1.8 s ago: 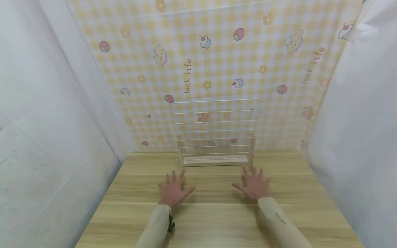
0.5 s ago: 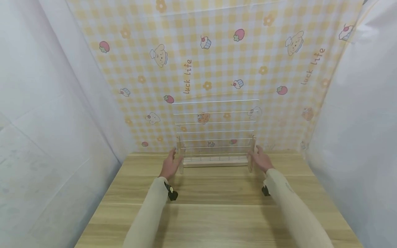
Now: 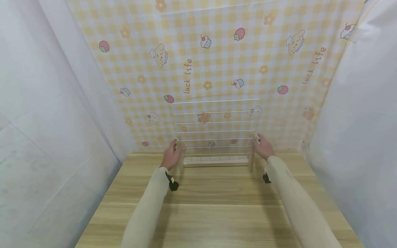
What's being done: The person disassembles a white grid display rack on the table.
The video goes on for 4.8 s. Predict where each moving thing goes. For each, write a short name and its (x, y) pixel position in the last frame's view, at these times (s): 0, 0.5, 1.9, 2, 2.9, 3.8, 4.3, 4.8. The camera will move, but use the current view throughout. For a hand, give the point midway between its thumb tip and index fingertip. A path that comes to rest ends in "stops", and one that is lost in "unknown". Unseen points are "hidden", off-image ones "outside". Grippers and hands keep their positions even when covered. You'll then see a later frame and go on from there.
white wire grid panel: (216, 132) (217, 132) (206, 140) (205, 141) (200, 148) stops
wooden rack stand: (216, 161) (216, 161) (209, 170) (208, 171) (205, 177) stops
left hand: (177, 142) (178, 139) (167, 161) (166, 164) (166, 180) stops
right hand: (255, 136) (252, 135) (238, 135) (236, 135) (227, 135) (204, 143) (203, 140) (203, 139)

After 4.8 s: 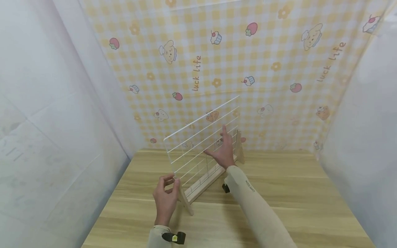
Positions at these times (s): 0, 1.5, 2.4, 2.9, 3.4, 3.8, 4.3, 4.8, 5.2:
white wire grid panel: (208, 147) (207, 137) (209, 114) (225, 124) (236, 141) (243, 157) (250, 171) (258, 182) (263, 185)
left hand: (174, 179) (175, 180) (175, 179) (174, 179) (175, 179) (176, 180) (177, 183) (177, 186) (178, 187)
right hand: (212, 138) (212, 126) (220, 101) (235, 109) (244, 126) (247, 141) (251, 154) (253, 167) (254, 172)

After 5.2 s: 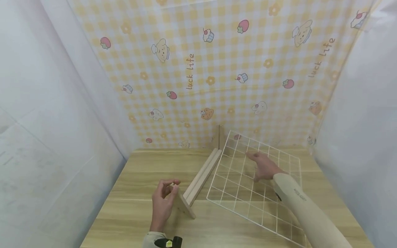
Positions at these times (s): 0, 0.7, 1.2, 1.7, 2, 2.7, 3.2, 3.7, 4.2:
left hand: (174, 186) (175, 187) (176, 189) (177, 190) (178, 190) (180, 192) (180, 191) (180, 192) (189, 194)
right hand: (249, 168) (250, 176) (249, 178) stops

